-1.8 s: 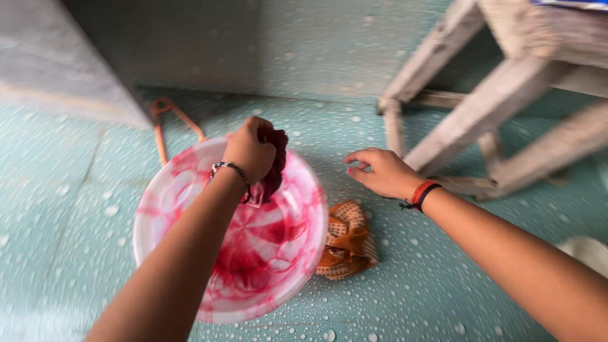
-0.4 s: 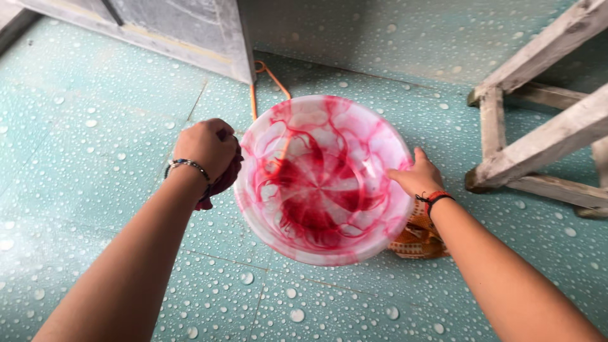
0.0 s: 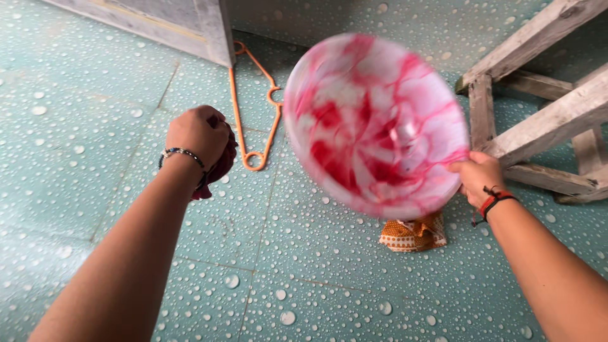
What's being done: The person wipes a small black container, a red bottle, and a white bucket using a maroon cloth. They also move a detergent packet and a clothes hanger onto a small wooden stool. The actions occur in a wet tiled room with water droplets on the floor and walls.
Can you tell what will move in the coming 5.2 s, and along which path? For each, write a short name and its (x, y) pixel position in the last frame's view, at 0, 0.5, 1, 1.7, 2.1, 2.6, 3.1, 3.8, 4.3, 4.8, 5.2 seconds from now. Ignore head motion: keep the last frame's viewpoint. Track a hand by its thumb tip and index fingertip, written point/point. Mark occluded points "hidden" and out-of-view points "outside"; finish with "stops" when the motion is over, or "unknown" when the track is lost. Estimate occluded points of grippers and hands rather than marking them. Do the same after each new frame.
maroon cloth: (219, 163) (229, 173) (218, 178) (209, 182) (214, 185) (279, 136) hidden hidden hidden hidden hidden
pink and white marbled basin: (376, 127) (380, 105) (412, 107) stops
orange clothes hanger: (255, 105) (255, 105) (255, 105) (264, 120) (244, 146) (395, 3) outside hidden hidden hidden hidden
left hand: (220, 126)/(222, 121) (232, 144)/(233, 140) (219, 150)/(221, 144) (210, 151)/(213, 149) (224, 151)/(222, 155) (328, 82)/(297, 100) unknown
right hand: (448, 166)/(451, 156) (437, 157)/(442, 150) (392, 122)/(396, 102) (271, 195)/(276, 174) (267, 196)/(268, 179) (468, 73)/(447, 69) outside unknown

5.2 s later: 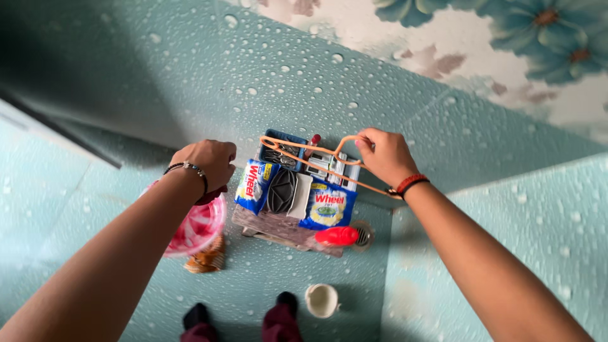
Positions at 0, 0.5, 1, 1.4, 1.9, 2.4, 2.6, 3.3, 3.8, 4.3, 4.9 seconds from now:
maroon cloth: (211, 196) (210, 237) (198, 234) stops
orange clothes hanger: (328, 163) (336, 143) (335, 143) (361, 137) (346, 136) (335, 140) (332, 141) (330, 143) (328, 142) (331, 145) (328, 137)
left hand: (231, 166)/(229, 159) (231, 196)/(232, 195) (237, 197)/(224, 186) (259, 181)/(254, 175) (255, 183)/(254, 177) (249, 183)/(249, 181) (248, 184)/(249, 182) (247, 187)/(248, 185) (245, 187)/(247, 185) (248, 185)/(248, 182) (321, 160)/(319, 148)
right hand: (358, 141)/(358, 136) (370, 129)/(368, 124) (368, 120)/(367, 117) (395, 120)/(393, 116) (374, 129)/(374, 125) (361, 132)/(361, 129) (355, 132)/(357, 128) (352, 131)/(355, 130) (355, 135)/(354, 131) (359, 133)/(357, 133) (359, 128)/(352, 121)

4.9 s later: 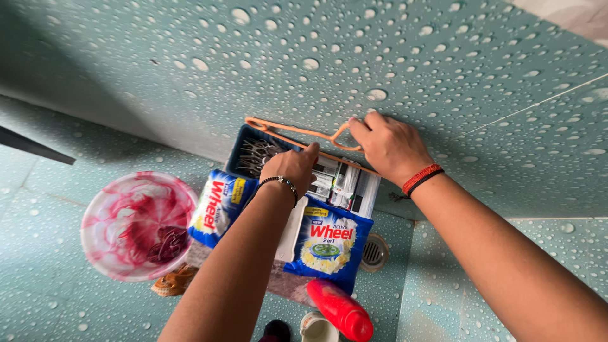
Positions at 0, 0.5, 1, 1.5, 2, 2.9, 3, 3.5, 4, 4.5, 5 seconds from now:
orange clothes hanger: (321, 143) (320, 144) (320, 144) (323, 141) (325, 149) (326, 144) (325, 140) (327, 133) (327, 136) (325, 135) (332, 134)
left hand: (310, 176)/(309, 158) (304, 162)/(306, 164) (304, 168)/(306, 170) (310, 168)/(308, 139) (256, 165)/(252, 153) (252, 164)/(251, 153) (252, 166)/(251, 153) (250, 168)/(250, 153) (246, 171)/(246, 161) (240, 174)/(239, 161) (235, 179)/(234, 161)
right hand: (363, 136)/(354, 125) (362, 137)/(352, 125) (363, 134)/(354, 123) (364, 134)/(353, 123) (365, 138)/(362, 131) (370, 147)/(368, 135) (387, 151)/(391, 147) (401, 182)/(416, 162) (405, 184)/(406, 182) (399, 184)/(411, 168) (398, 172)/(417, 157)

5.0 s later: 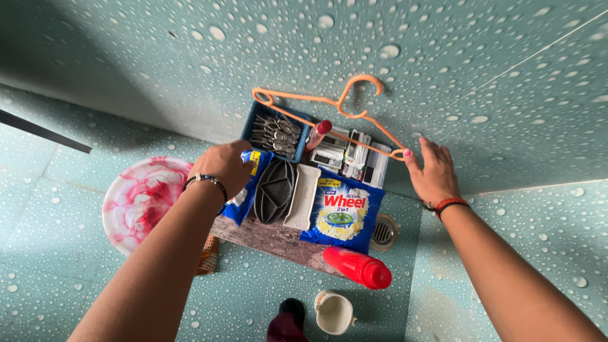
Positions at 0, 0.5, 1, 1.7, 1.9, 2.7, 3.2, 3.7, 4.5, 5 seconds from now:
maroon cloth: (189, 242) (189, 242) (189, 242) (189, 242) (189, 242) (189, 242) (189, 242) (189, 242) (206, 269) outside
left hand: (251, 163)/(249, 147) (210, 203)/(212, 176) (103, 306)/(107, 271) outside outside outside (187, 298)/(193, 289) (193, 274)/(190, 263) (206, 257)/(201, 251) outside
right hand: (407, 153)/(424, 138) (430, 182)/(435, 171) (432, 328)/(440, 310) outside outside outside outside/(279, 334) (248, 323)/(255, 309) (225, 332)/(227, 317) outside/(260, 331)

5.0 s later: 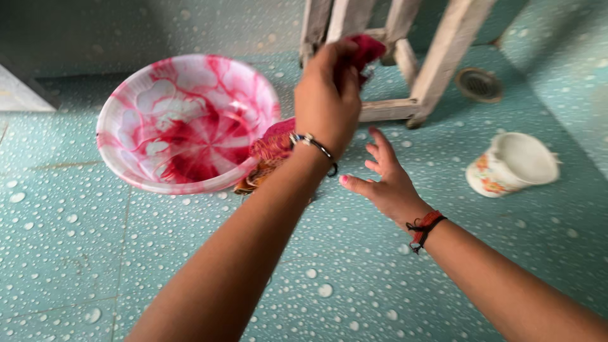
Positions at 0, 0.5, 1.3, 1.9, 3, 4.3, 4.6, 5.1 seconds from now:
maroon cloth: (359, 55) (512, 230) outside outside (507, 258) outside outside outside
white bucket with green label: outside outside outside outside (607, 332) (538, 292) (555, 287) (517, 268)
left hand: (346, 63)/(348, 45) (464, 111)/(441, 109) outside outside (537, 197)/(532, 167) (539, 221)/(523, 180) (541, 285)/(522, 167) (514, 253)/(493, 160)
right hand: (345, 179)/(371, 130) (504, 190)/(488, 202) outside outside outside outside outside outside

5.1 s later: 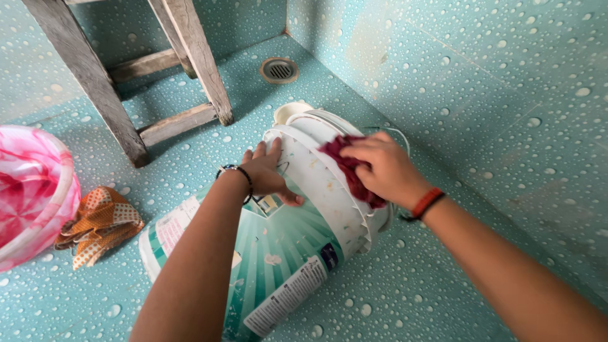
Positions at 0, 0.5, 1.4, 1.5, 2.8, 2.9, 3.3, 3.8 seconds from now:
maroon cloth: (350, 166) (338, 149) (349, 169) (356, 178) (147, 153) (130, 150) (143, 147) (254, 179)
white bucket with green label: (271, 223) (275, 226) (263, 222) (264, 224) (57, 297) (60, 295) (76, 290) (97, 277)
left hand: (300, 207)/(276, 139) (298, 205)/(282, 137) (306, 209)/(281, 135) (306, 209)/(282, 135) (162, 259)/(104, 167) (159, 256)/(102, 166) (154, 247)/(99, 163) (152, 241)/(96, 159)
right hand: (361, 166)/(346, 154) (328, 123)/(325, 104) (361, 174)/(348, 169) (368, 182)/(357, 180) (160, 130)/(150, 121) (137, 167)/(137, 141) (167, 162)/(161, 149) (264, 168)/(260, 165)

